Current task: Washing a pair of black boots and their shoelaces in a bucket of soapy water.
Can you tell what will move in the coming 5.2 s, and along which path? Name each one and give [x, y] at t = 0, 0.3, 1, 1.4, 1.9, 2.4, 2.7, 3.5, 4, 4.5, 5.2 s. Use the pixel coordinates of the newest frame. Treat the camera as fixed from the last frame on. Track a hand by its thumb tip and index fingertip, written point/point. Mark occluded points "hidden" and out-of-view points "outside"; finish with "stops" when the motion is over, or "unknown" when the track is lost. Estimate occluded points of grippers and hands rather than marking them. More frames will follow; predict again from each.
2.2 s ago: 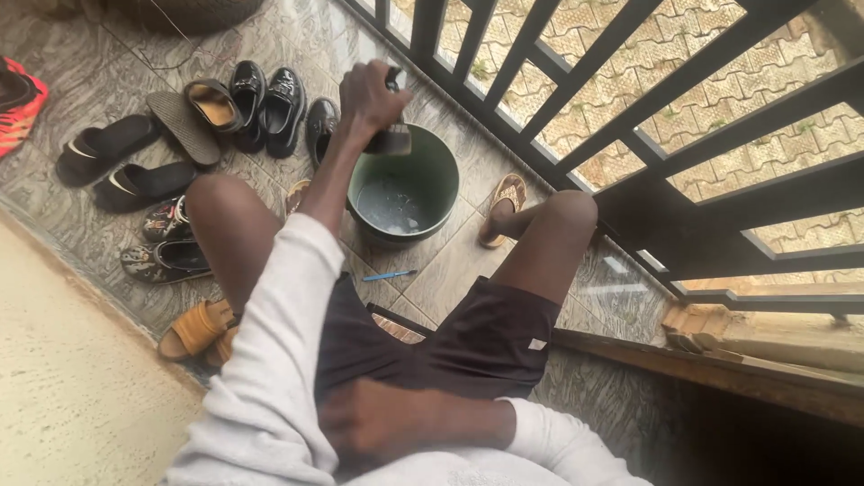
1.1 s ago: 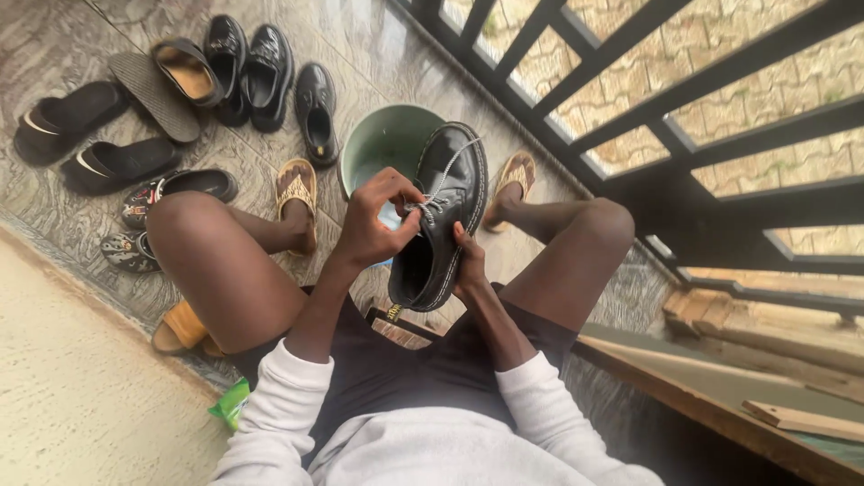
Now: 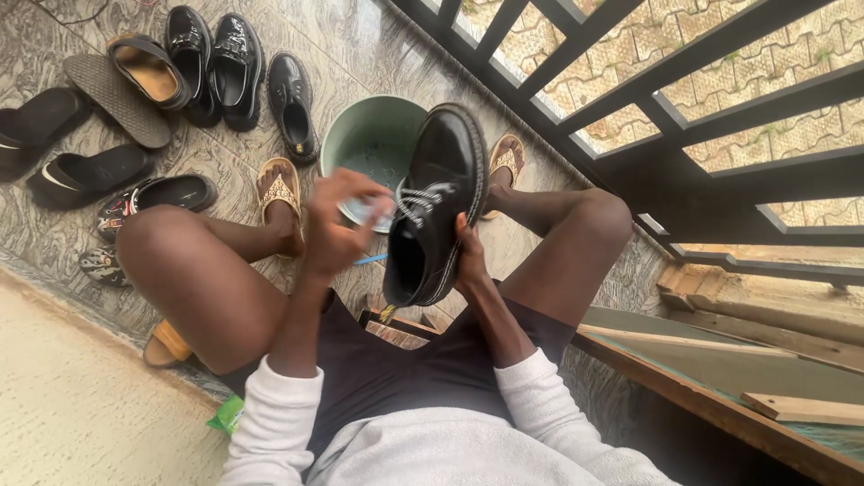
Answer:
black leather boot: [435, 205] [427, 211] [444, 202] [438, 201] [430, 193] [436, 193] [417, 201] [434, 203] [424, 208] [431, 206] [514, 185]
black-and-white shoelace: [413, 203] [404, 207] [417, 185] [409, 190] [391, 200] [359, 183] [344, 199] [389, 194] [396, 205] [310, 167] [250, 173]
left hand: [371, 193]/[371, 188] [389, 212]/[394, 203] [341, 185]/[334, 184] [395, 214]/[401, 199] [366, 203]/[370, 192] [290, 146]/[300, 147] [275, 147]/[281, 172] [347, 181]/[338, 172] [386, 202]/[388, 194] [188, 130]/[190, 151] [203, 43]/[183, 40]
right hand: [466, 213]/[438, 202] [451, 214]/[436, 202] [469, 195]/[448, 192] [455, 198]/[444, 194] [438, 201]/[440, 193] [442, 200]/[449, 184] [440, 207]/[436, 213] [472, 201]/[437, 201] [444, 209]/[430, 206] [449, 198]/[433, 197] [549, 190]/[515, 167]

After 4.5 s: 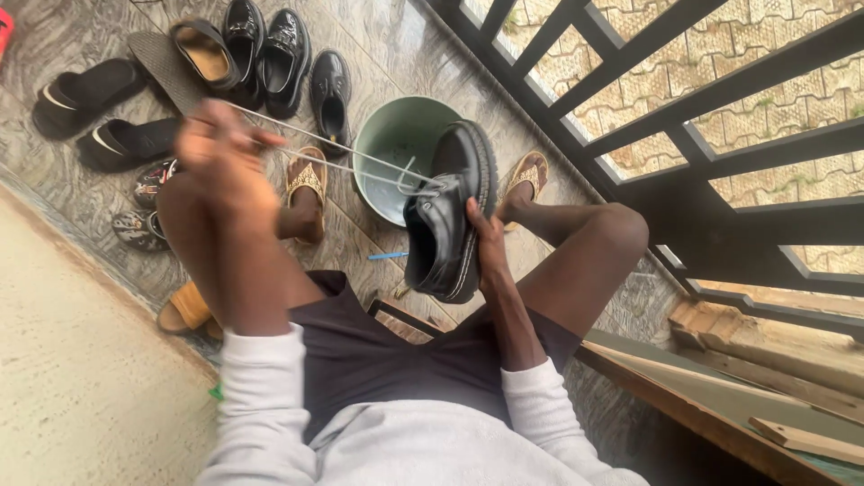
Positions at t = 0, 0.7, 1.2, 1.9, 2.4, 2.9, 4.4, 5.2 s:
black leather boot: [451, 212] [533, 199] [530, 214] [519, 216] [488, 195] [427, 101] [358, 73] [358, 73]
black-and-white shoelace: [344, 157] [295, 149] [426, 129] hidden hidden hidden hidden hidden
left hand: [241, 109]/[239, 128] [274, 27]/[257, 22] [412, 69]/[413, 77] [409, 189]/[408, 170] [468, 239]/[470, 193] [416, 125]/[410, 114] [388, 51]/[427, 51] outside
right hand: [469, 204]/[453, 203] [567, 206]/[536, 181] [574, 214]/[537, 189] [559, 208]/[511, 189] [515, 191]/[491, 185] [411, 127]/[440, 75] [376, 113]/[378, 111] [400, 195]/[400, 194]

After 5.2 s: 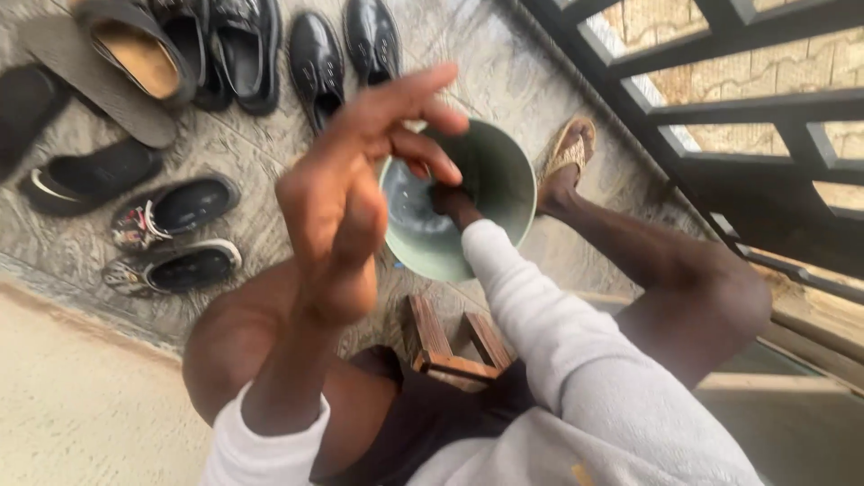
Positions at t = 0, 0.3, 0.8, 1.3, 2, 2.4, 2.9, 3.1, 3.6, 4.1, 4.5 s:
black-and-white shoelace: hidden hidden hidden [495, 186] [448, 173] [443, 172] [453, 195] [480, 205] [476, 202] [476, 195] [481, 210]
left hand: [363, 213]/[439, 92] [454, 167]/[485, 118] [473, 166]/[470, 150] [468, 197]/[472, 193] [436, 179]/[422, 193] [417, 186]/[415, 196] [444, 186]/[441, 184] [470, 224]/[470, 211] [454, 183]/[449, 181] [429, 170]/[422, 165] [458, 197]/[451, 188]
right hand: [429, 201]/[428, 196] [431, 198]/[429, 196] [447, 213]/[443, 213] [519, 206]/[505, 202] [476, 183]/[456, 173] [429, 177]/[432, 175] [462, 206]/[458, 210] [485, 199]/[469, 194] [501, 216]/[481, 210] stops

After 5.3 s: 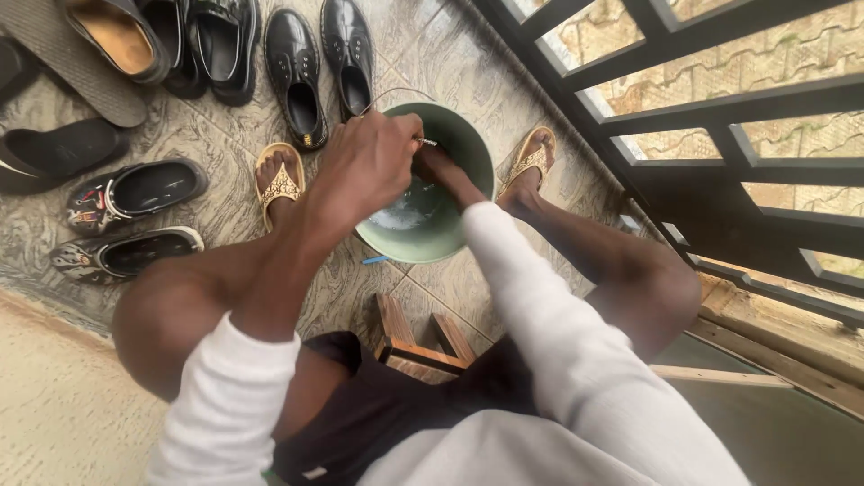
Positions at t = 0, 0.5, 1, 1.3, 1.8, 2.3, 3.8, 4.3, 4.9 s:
black-and-white shoelace: [428, 142] [432, 142] [462, 171] [467, 165] [443, 147] [462, 163] [450, 165] [464, 180] [467, 166]
left hand: [414, 138]/[413, 143] [408, 122]/[404, 149] [458, 177]/[454, 166] [462, 159]/[466, 158] [416, 123]/[416, 125] [450, 172]/[455, 165] [452, 187]/[448, 135] [461, 173]/[470, 154] [457, 168]/[454, 169]
right hand: [417, 151]/[409, 149] [408, 169]/[409, 159] [460, 171]/[452, 171] [469, 165]/[462, 184] [472, 167]/[471, 168] [476, 167]/[459, 162] [466, 176]/[453, 167] [470, 182]/[462, 162] [481, 164]/[471, 157]

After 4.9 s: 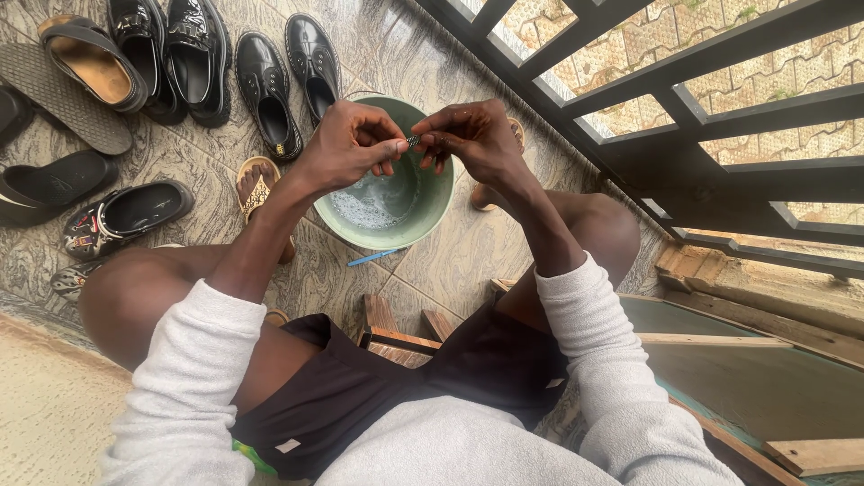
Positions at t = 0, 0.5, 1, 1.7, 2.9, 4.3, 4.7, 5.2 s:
black-and-white shoelace: [413, 142] [407, 136] [422, 106] hidden [401, 135] [379, 124] [369, 131] [377, 119]
left hand: [403, 145]/[403, 147] [400, 136]/[399, 140] [378, 135]/[382, 135] [374, 136]/[381, 114] [395, 114]/[406, 87] [345, 75]/[362, 71] [323, 111]/[326, 98] [323, 114]/[308, 119]
right hand: [425, 137]/[416, 133] [415, 144]/[406, 127] [463, 94]/[458, 94] [424, 163]/[420, 131] [402, 149]/[391, 134] [387, 153]/[387, 165] [402, 156]/[415, 168] [429, 124]/[431, 150]

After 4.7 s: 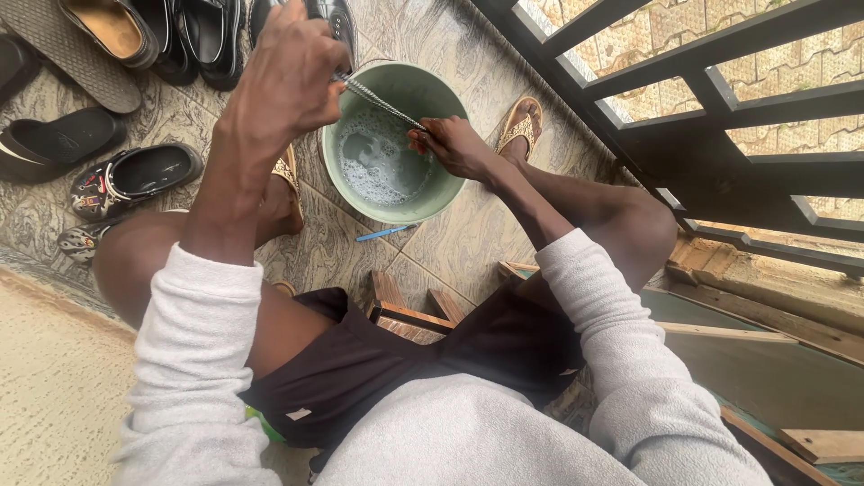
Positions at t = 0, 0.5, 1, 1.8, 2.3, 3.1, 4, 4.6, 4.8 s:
black-and-white shoelace: [382, 104] [391, 93] [408, 127] [412, 146] [415, 159] hidden [449, 169] [426, 179] [417, 186]
left hand: [337, 80]/[341, 66] [336, 84]/[319, 89] [413, 159]/[410, 147] [428, 113]/[416, 138] [416, 106]/[415, 106] [391, 70]/[370, 64] [423, 146]/[400, 171] [436, 140]/[416, 168] [429, 134]/[424, 137]
right hand: [414, 132]/[426, 146] [444, 100]/[445, 127] [420, 120]/[405, 133] [418, 120]/[408, 146] [415, 134]/[398, 148] [402, 117]/[371, 127] [419, 167]/[412, 174] [420, 147]/[411, 173] [412, 157]/[400, 167]

